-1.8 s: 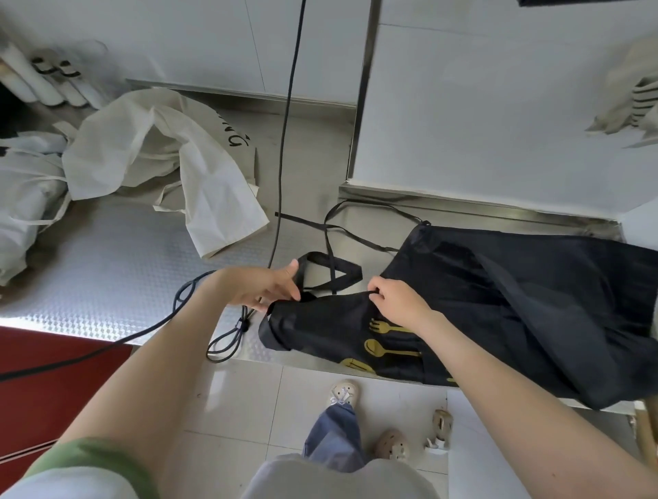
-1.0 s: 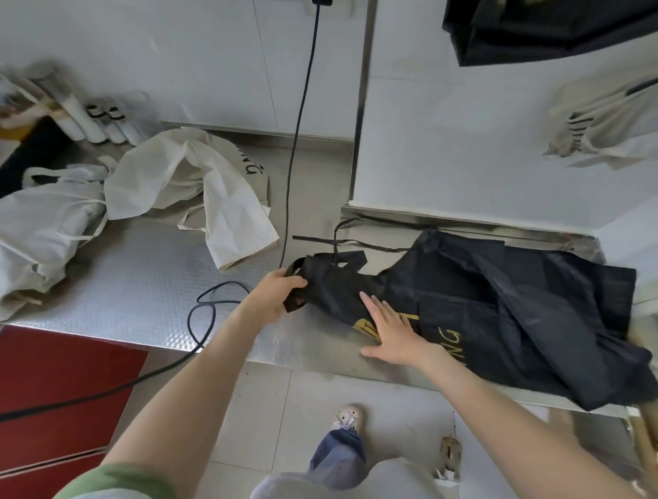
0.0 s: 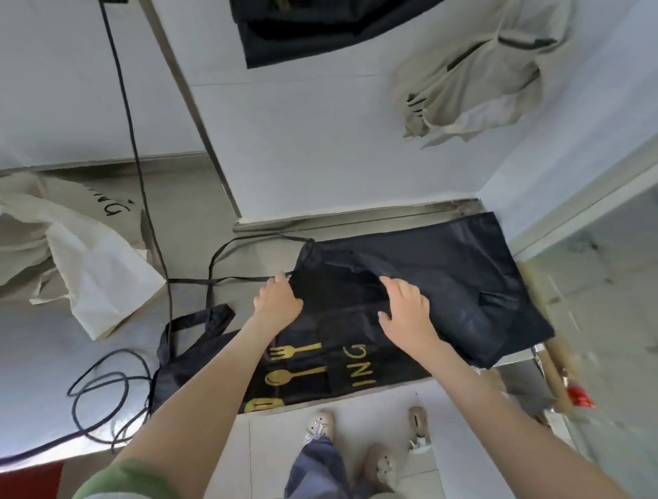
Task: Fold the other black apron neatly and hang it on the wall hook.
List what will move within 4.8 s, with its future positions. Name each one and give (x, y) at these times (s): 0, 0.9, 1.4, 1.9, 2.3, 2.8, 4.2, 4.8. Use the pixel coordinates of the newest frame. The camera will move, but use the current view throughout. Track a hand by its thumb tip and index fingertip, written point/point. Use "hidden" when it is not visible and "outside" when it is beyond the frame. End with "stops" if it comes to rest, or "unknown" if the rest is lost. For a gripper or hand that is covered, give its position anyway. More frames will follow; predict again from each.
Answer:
black apron with gold utensil print: (360, 314) (385, 309) (373, 318) (345, 277) (327, 276) (322, 285) (300, 307) (316, 303)
left hand: (298, 297)/(283, 279) (356, 257)/(350, 238) (373, 254)/(376, 256) (311, 216)/(317, 210) (347, 298)/(354, 272) (345, 316)/(348, 295) (366, 304)/(356, 282) (399, 344)/(406, 296)
right hand: (378, 306)/(382, 272) (426, 272)/(439, 248) (422, 252)/(418, 236) (480, 244)/(464, 228) (487, 284)/(469, 247) (475, 288)/(460, 251) (426, 284)/(431, 262) (487, 298)/(495, 291)

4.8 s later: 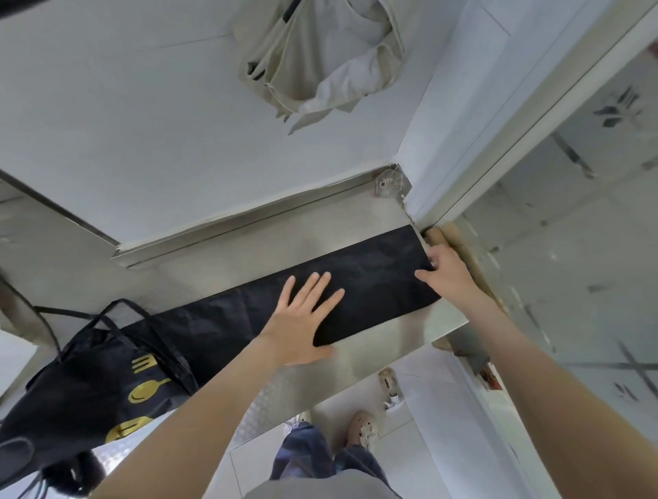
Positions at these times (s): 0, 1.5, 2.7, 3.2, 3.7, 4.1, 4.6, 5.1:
black apron with gold utensil print: (236, 324) (277, 337) (413, 212) (644, 97) (602, 221) (551, 191) (527, 213) (420, 303)
left hand: (335, 346)/(335, 291) (327, 284)/(341, 282) unknown
right hand: (417, 272)/(425, 262) (369, 316)/(371, 330) outside unknown

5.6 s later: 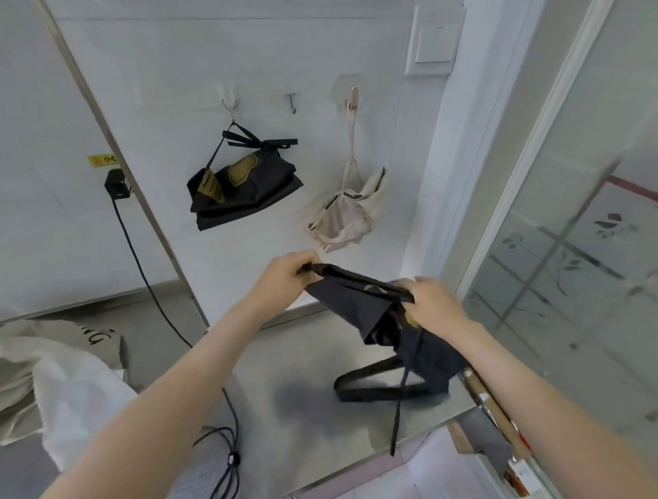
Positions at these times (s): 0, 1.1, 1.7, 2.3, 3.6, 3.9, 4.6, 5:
black apron with gold utensil print: (386, 319) (338, 399) (293, 400) (292, 401) (317, 400) (307, 403) (327, 390) (328, 386)
left hand: (313, 276)/(316, 280) (320, 381)/(318, 360) (262, 385)/(263, 382) (298, 367)/(292, 362) (320, 353)/(321, 347) (271, 359)/(275, 353) (269, 372)/(271, 390) (271, 365)/(268, 366)
right hand: (403, 298)/(391, 290) (430, 391)/(453, 383) (408, 338)/(404, 336) (396, 363)/(391, 337) (346, 375)/(370, 348) (328, 392)/(344, 399) (375, 375)/(378, 373) (375, 390)/(382, 394)

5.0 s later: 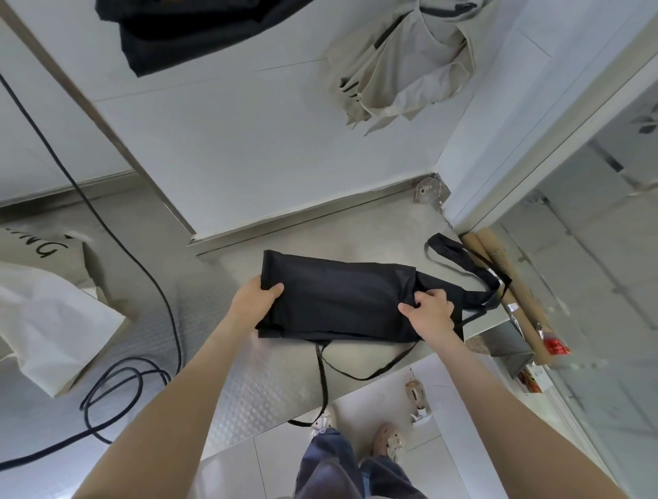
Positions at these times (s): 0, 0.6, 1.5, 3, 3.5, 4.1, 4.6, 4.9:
black apron with gold utensil print: (350, 300) (378, 298) (330, 315) (329, 308) (325, 307) (328, 305) (337, 300) (329, 306)
left hand: (281, 279)/(276, 278) (322, 289)/(321, 292) (343, 289)/(346, 261) (332, 260)/(320, 277) (331, 256)/(317, 266) (351, 319)/(350, 287) (360, 318)/(358, 280) (306, 262)/(318, 261)
right hand: (402, 304)/(409, 308) (441, 307)/(453, 308) (422, 298)/(423, 281) (391, 265)/(405, 275) (387, 278)/(388, 284) (457, 277)/(482, 294) (438, 237)/(448, 200) (369, 296)/(360, 266)

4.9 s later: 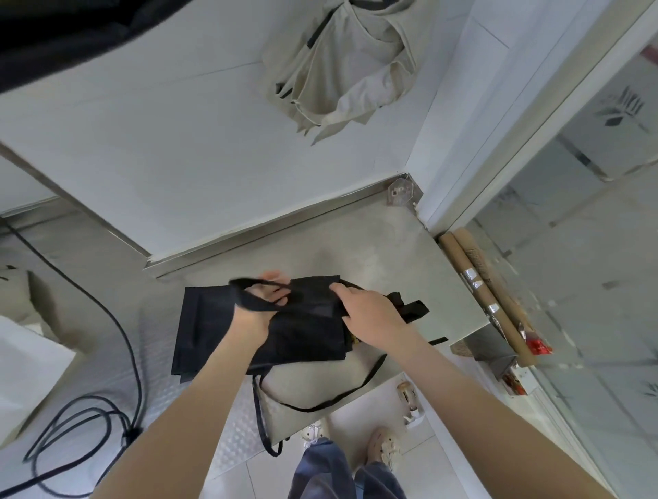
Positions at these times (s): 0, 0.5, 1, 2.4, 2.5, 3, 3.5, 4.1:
black apron with gold utensil print: (298, 324) (304, 317) (304, 313) (331, 294) (325, 295) (319, 311) (332, 304) (345, 299)
left hand: (272, 278)/(285, 277) (304, 320)/(289, 284) (226, 319)/(198, 297) (282, 280)/(290, 319) (271, 280)/(288, 306) (285, 316)/(282, 313) (276, 309)/(272, 308) (315, 290)/(315, 280)
right hand: (340, 310)/(329, 279) (360, 287)/(370, 254) (344, 307)/(335, 280) (305, 315)/(304, 305) (292, 334)/(289, 324) (293, 322)/(300, 312) (309, 317)/(310, 322) (343, 305)/(345, 288)

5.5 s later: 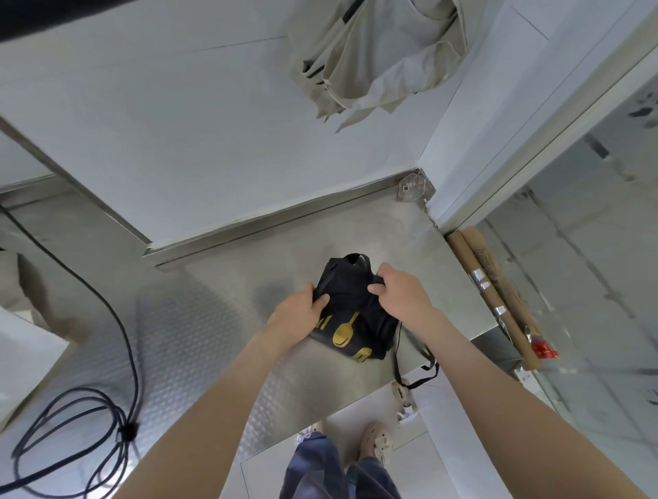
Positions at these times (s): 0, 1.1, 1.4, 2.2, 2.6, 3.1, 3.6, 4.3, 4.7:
black apron with gold utensil print: (352, 309) (331, 309) (331, 310) (333, 307) (334, 313) (329, 317) (334, 314) (326, 297) (333, 294)
left hand: (326, 292)/(313, 302) (339, 322)/(325, 284) (343, 319)/(324, 275) (309, 275)/(309, 278) (288, 284)/(299, 287) (287, 283)/(293, 286) (296, 286)/(310, 282) (340, 246)/(326, 270) (330, 220)/(340, 247)
right hand: (374, 280)/(381, 279) (347, 269)/(352, 268) (348, 270)/(352, 266) (378, 291)/(377, 293) (383, 312)/(377, 310) (375, 293)/(388, 270) (360, 282)/(360, 275) (340, 223)/(345, 214) (371, 184)/(373, 203)

